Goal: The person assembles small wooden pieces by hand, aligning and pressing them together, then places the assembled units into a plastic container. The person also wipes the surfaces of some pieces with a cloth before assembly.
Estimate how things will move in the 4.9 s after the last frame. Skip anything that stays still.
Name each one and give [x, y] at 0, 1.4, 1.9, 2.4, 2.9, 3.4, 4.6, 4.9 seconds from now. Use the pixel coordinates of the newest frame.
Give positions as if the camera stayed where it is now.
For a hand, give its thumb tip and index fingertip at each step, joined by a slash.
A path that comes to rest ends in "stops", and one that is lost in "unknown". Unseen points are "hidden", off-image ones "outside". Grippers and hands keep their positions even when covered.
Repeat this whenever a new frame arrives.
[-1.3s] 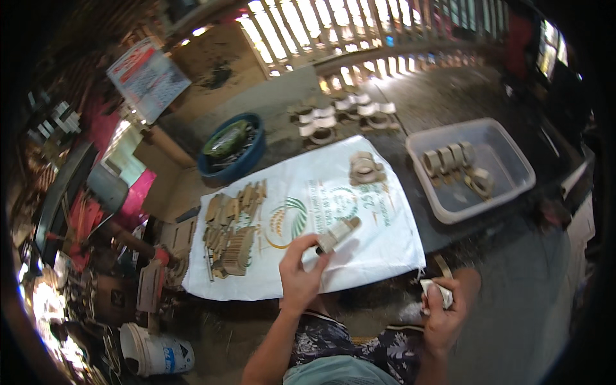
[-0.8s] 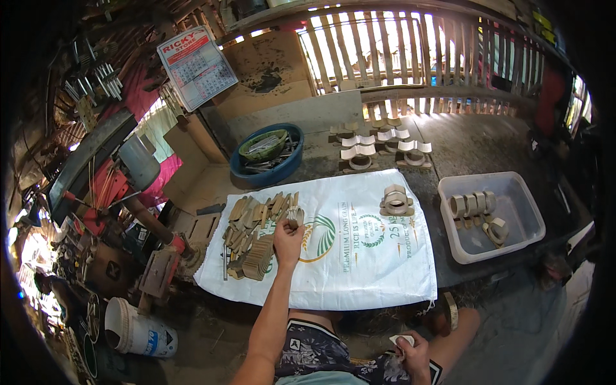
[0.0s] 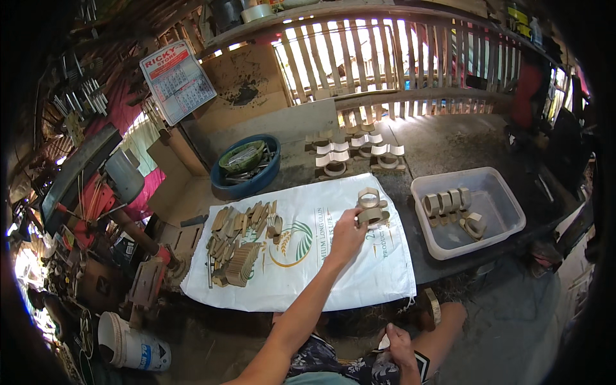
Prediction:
bamboo ring on flat base: [372, 218] [390, 301] stops
small white glue piping bag: [385, 342] [404, 328] [406, 327] [415, 323] [404, 331] [406, 331] [417, 325] [415, 324]
left hand: [367, 221]/[360, 213] [373, 328]/[382, 307] [374, 328]/[383, 308] [372, 329]/[381, 312] [370, 327]/[378, 309] [370, 327]/[377, 309] [369, 327]/[375, 309] [366, 323]/[374, 307]
right hand: [385, 328]/[378, 336] [391, 325]/[400, 316] [393, 324]/[402, 316] [403, 319]/[410, 312] [391, 326]/[400, 321] [393, 326]/[401, 322] [407, 319]/[415, 314] [403, 321]/[408, 311]

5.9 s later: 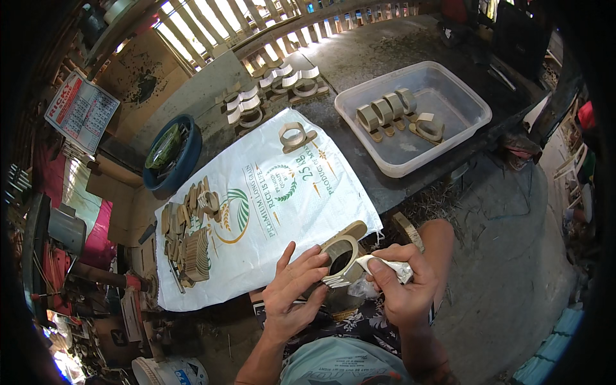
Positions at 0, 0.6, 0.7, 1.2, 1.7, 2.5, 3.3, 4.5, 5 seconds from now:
bamboo ring on flat base: [343, 255] [342, 255] [342, 255] [339, 254] [338, 255] [337, 256] [216, 235] [214, 242] [214, 242]
bamboo ring on flat base: [295, 137] [295, 137] [295, 137] [295, 137] [295, 137] [295, 137] [295, 137] [298, 136] [293, 249]
small white glue piping bag: [387, 269] [379, 282] [379, 282] [383, 278] [389, 272] [387, 270] [377, 270] [368, 273] [365, 265]
right hand: [371, 263]/[373, 258] [361, 279]/[366, 270] [362, 279]/[366, 272] [365, 273]/[370, 268] [374, 267]/[378, 262] [374, 265]/[378, 260] [371, 268]/[373, 268] [367, 257]/[366, 266] [365, 269]/[363, 258]

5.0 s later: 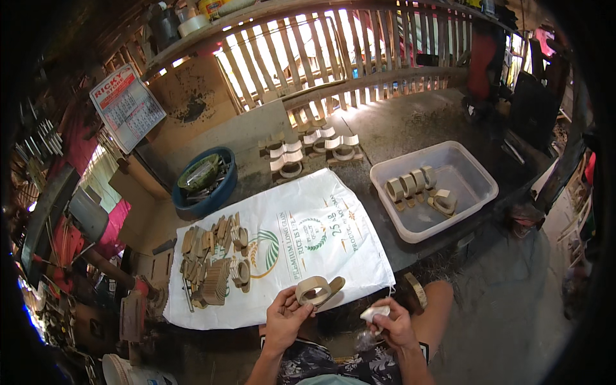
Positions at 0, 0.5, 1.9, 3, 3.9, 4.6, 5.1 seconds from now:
bamboo ring on flat base: [318, 291] [344, 298] [354, 298] [351, 297] [351, 299] [346, 299] [347, 295]
small white glue piping bag: [375, 313] [388, 318] [388, 311] [381, 321] [390, 315] [377, 323] [392, 313]
left hand: [309, 303]/[302, 288] [342, 317]/[333, 297] [350, 327]/[351, 306] [346, 324]/[346, 304] [346, 326]/[344, 307] [345, 323]/[337, 305] [335, 318]/[334, 298]
right hand: [375, 316]/[374, 307] [379, 319]/[382, 307] [377, 309]/[381, 303] [370, 318]/[374, 312] [378, 311]/[384, 306] [361, 321]/[369, 313] [378, 313]/[384, 305]

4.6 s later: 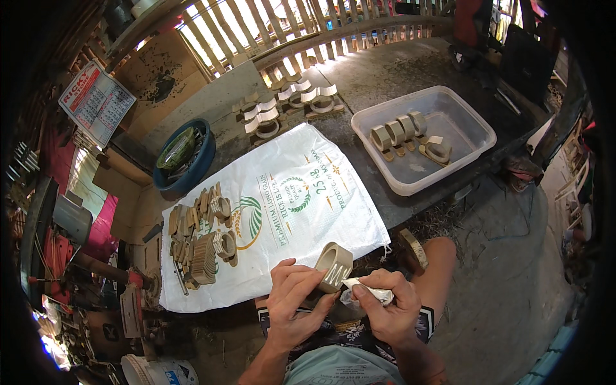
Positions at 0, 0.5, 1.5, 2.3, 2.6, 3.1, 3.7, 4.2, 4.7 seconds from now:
bamboo ring on flat base: [334, 267] [335, 261] [337, 264] [335, 263] [335, 263] [333, 264] [332, 264] [242, 192] [253, 181]
small white glue piping bag: [371, 293] [388, 280] [372, 279] [366, 286] [374, 277] [373, 280] [368, 290] [384, 279] [379, 281]
left hand: [337, 293]/[325, 273] [326, 287]/[321, 266] [323, 291]/[322, 276] [320, 291]/[320, 274] [320, 291]/[320, 275] [318, 289]/[318, 275] [320, 288]/[314, 271] [253, 198]/[242, 196] [264, 185]/[250, 183]
right hand: [353, 291]/[361, 281] [372, 281]/[377, 271] [358, 276]/[360, 270] [352, 283]/[354, 277] [361, 273]/[364, 267] [360, 278]/[363, 273] [355, 287]/[358, 280] [378, 277]/[380, 276] [373, 280]/[374, 279]

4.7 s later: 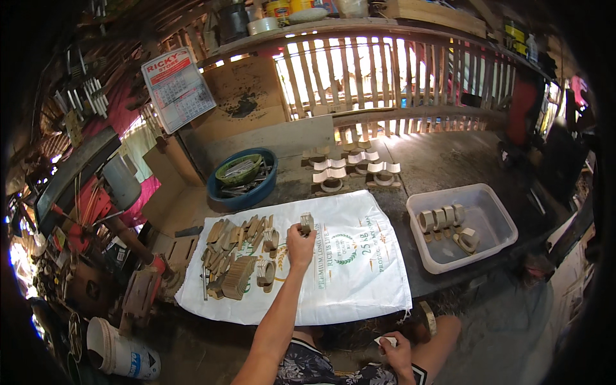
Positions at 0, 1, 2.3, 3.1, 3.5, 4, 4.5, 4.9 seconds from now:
bamboo ring on flat base: [466, 240] [474, 240] [377, 312] stops
small white glue piping bag: [386, 342] [364, 340] [395, 334] [397, 333] [402, 331] [397, 336] [391, 342] [398, 337]
left hand: [313, 232]/[301, 225] [466, 236]/[469, 226] [365, 340]/[371, 318] [365, 341]/[375, 319] [364, 343]/[374, 321] [362, 343]/[372, 319] stops
right hand: [381, 339]/[382, 339] [359, 338]/[357, 337] [384, 334]/[390, 325] [386, 330]/[390, 325] [391, 327]/[396, 323] [386, 331]/[391, 327] [381, 338]/[385, 332] [388, 333]/[392, 329]

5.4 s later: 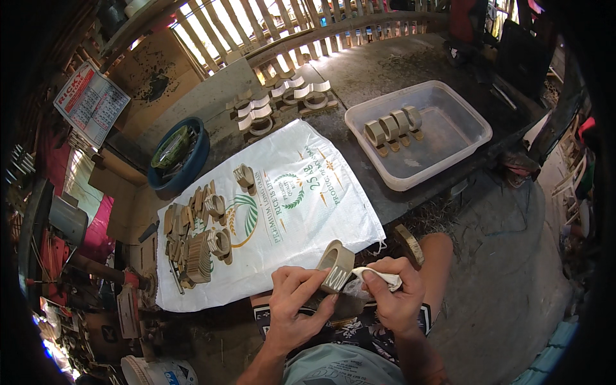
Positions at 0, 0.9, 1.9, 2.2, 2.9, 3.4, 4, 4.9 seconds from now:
bamboo ring on flat base: [336, 265] [341, 262] [341, 263] [341, 263] [338, 263] [338, 262] [274, 218] [271, 158]
small white glue piping bag: [379, 278] [369, 281] [374, 281] [379, 275] [381, 276] [375, 285] [390, 261] hidden
left hand: [331, 298]/[328, 271] [329, 291]/[330, 273] [327, 293]/[328, 273] [326, 293]/[328, 274] [324, 293]/[326, 274] [324, 292]/[325, 272] [279, 236]/[264, 224] [284, 193]/[272, 181]
right hand: [365, 275]/[370, 269] [355, 278]/[357, 271] [360, 277]/[363, 272] [366, 271]/[368, 267] [369, 271]/[371, 267] [362, 281]/[365, 276] [382, 255]/[383, 252] [368, 203]/[363, 185]

